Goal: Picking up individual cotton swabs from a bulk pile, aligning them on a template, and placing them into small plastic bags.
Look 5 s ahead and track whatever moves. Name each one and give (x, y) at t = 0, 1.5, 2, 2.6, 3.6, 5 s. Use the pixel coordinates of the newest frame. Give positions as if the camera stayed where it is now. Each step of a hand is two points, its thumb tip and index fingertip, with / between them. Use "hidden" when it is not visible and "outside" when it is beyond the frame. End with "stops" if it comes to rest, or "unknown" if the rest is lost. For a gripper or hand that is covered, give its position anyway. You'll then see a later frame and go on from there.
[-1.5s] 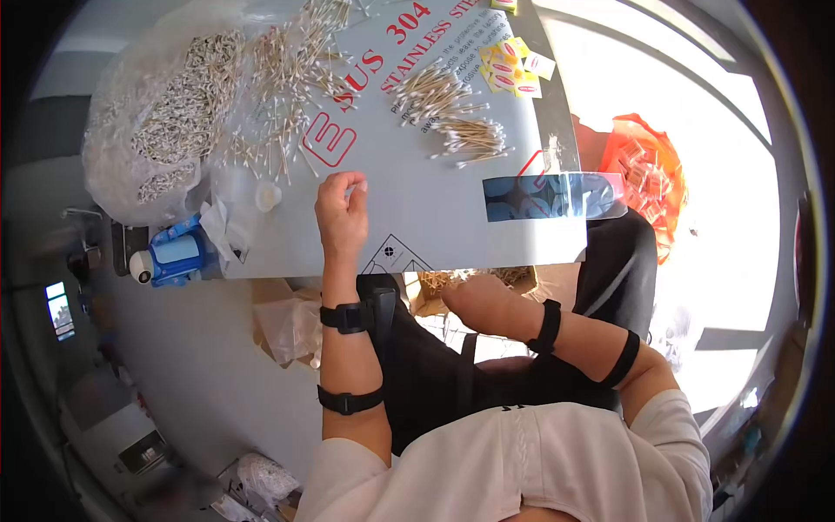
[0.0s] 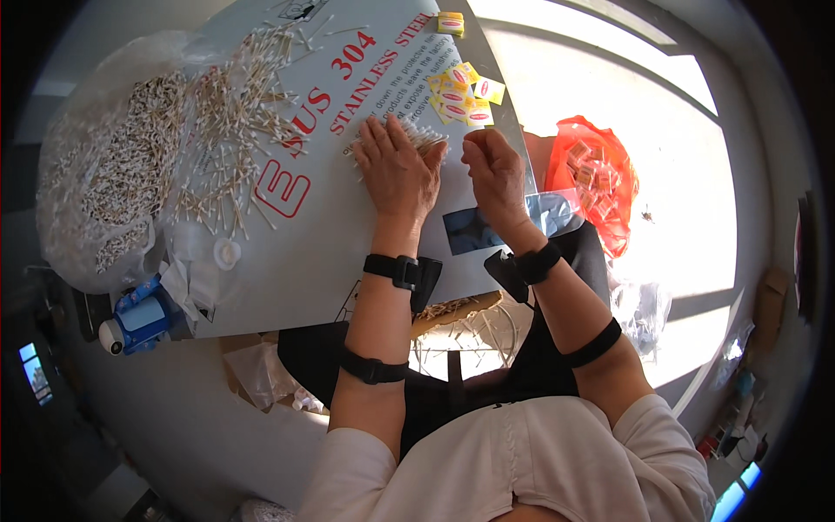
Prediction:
small bunch of cotton swabs: hidden hidden (412, 183) (428, 209) (433, 223) (438, 229)
loose pile of cotton swabs: (411, 136) (384, 148) (383, 147) (392, 152) stops
left hand: (438, 143)/(389, 118) (404, 195)/(392, 169) (400, 199)/(394, 172) (416, 220)/(415, 206) (427, 238)/(421, 213) (414, 234)/(383, 203)
right hand: (468, 142)/(467, 143) (420, 171)/(417, 163) (418, 163)/(417, 159) (420, 151)/(424, 143) (450, 216)/(448, 209) (462, 206)/(455, 179)

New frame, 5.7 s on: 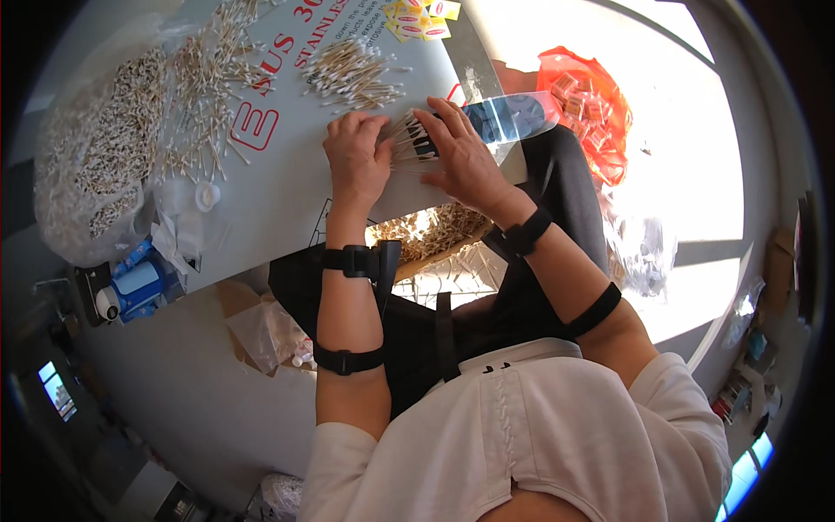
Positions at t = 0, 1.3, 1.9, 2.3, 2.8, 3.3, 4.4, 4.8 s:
small bunch of cotton swabs: (408, 140) (408, 144) (410, 142) (429, 135) (430, 125) (438, 119) (409, 134) (407, 135)
left hand: (386, 142)/(386, 119) (429, 163)/(386, 118) (426, 164)/(390, 120) (445, 162)/(400, 119) (446, 150)/(400, 110) (449, 144)/(404, 105) (430, 157)/(389, 114) unknown
right hand: (429, 175)/(418, 113) (424, 123)/(417, 109) (423, 121)/(426, 118) (441, 113)/(445, 109) (451, 121)/(449, 114) (454, 106)/(451, 101) (421, 129)/(427, 121) (422, 128)/(425, 123)

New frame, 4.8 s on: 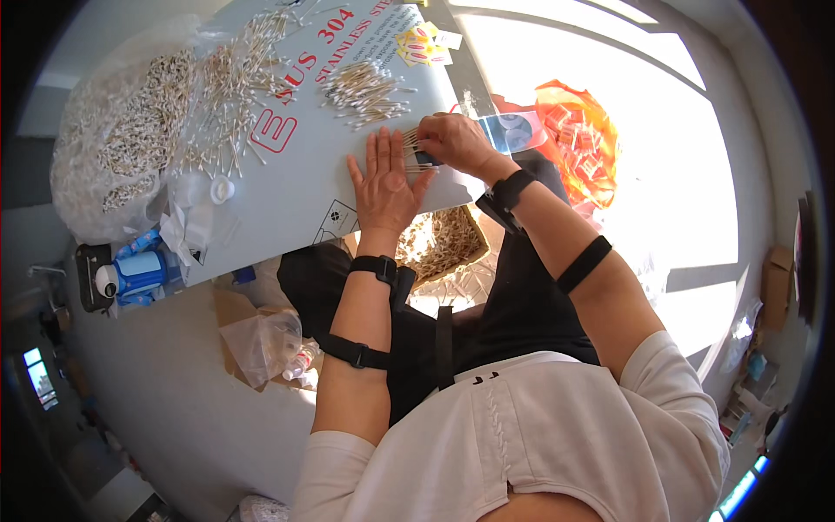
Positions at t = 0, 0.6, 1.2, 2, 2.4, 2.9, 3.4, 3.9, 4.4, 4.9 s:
right hand: (425, 144)/(428, 141) (416, 141)/(422, 135) (421, 135)/(421, 137) (431, 156)/(434, 152) (441, 154)/(443, 149) (455, 152)/(448, 146) (441, 151)/(438, 146) (426, 175)/(428, 128) (429, 137)/(433, 131) (417, 135)/(419, 133)

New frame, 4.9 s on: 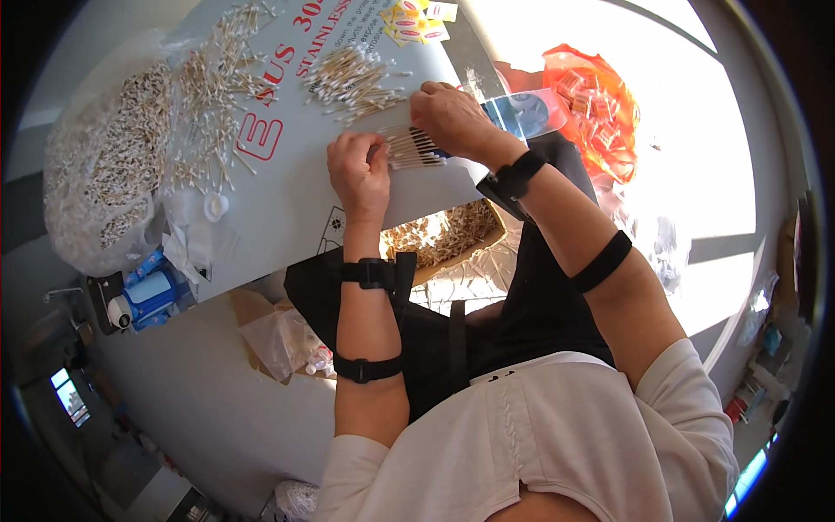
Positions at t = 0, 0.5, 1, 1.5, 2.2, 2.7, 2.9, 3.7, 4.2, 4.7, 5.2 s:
left hand: (384, 147)/(380, 140) (377, 137)/(367, 124) (391, 128)/(383, 125) (389, 136)/(392, 123) (360, 139)/(352, 116) (371, 135)/(359, 124) (418, 170)/(407, 166) (414, 166)/(414, 164) (412, 161)/(410, 164) (414, 166)/(411, 155) (384, 138)/(364, 116)
right hand: (418, 121)/(420, 119) (421, 114)/(426, 112) (433, 103)/(436, 103) (446, 196)/(452, 184) (446, 113)/(438, 91) (447, 121)/(440, 101) (461, 130)/(457, 116) (458, 143)/(454, 129) (445, 145)/(442, 140) (463, 128)/(452, 112) (450, 111)/(440, 96)

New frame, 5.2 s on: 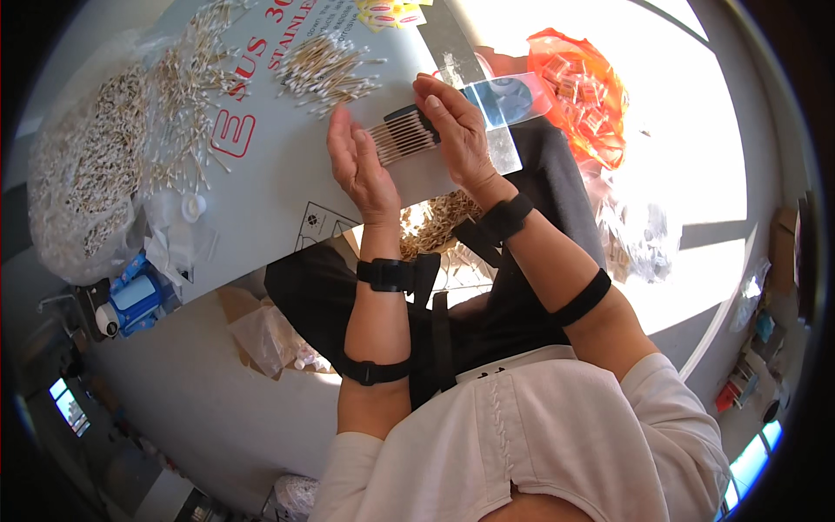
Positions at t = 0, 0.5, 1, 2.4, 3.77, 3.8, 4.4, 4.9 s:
left hand: (357, 129)/(338, 107) (442, 163)/(389, 115) (443, 162)/(389, 115) (358, 119)/(355, 113) (355, 117)/(351, 93) (355, 117)/(351, 93) (349, 135)/(328, 108) (443, 166)/(392, 113)
right hand: (428, 98)/(417, 83) (433, 124)/(432, 125) (453, 155)/(462, 155) (454, 210)/(460, 208) (423, 98)/(412, 78) (423, 98)/(412, 79) (448, 94)/(439, 76) (451, 136)/(441, 129)

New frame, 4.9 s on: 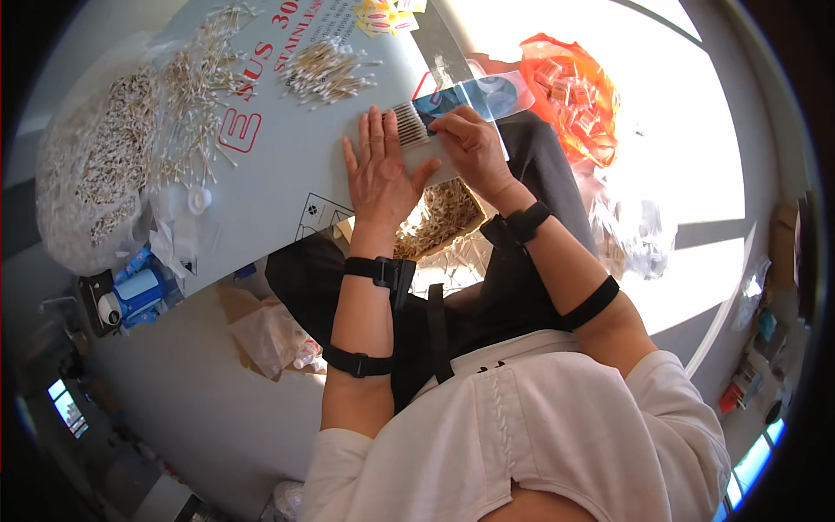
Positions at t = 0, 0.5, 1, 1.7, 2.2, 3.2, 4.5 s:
small bunch of cotton swabs: (403, 127) (404, 125) (405, 127) (405, 129) (405, 130) (406, 127) (421, 118)
right hand: (443, 132)/(434, 126) (435, 138)/(432, 137) (431, 131)/(428, 128) (429, 127)/(422, 118) (428, 125)/(419, 113) (431, 130)/(421, 105) (467, 105)/(474, 99)

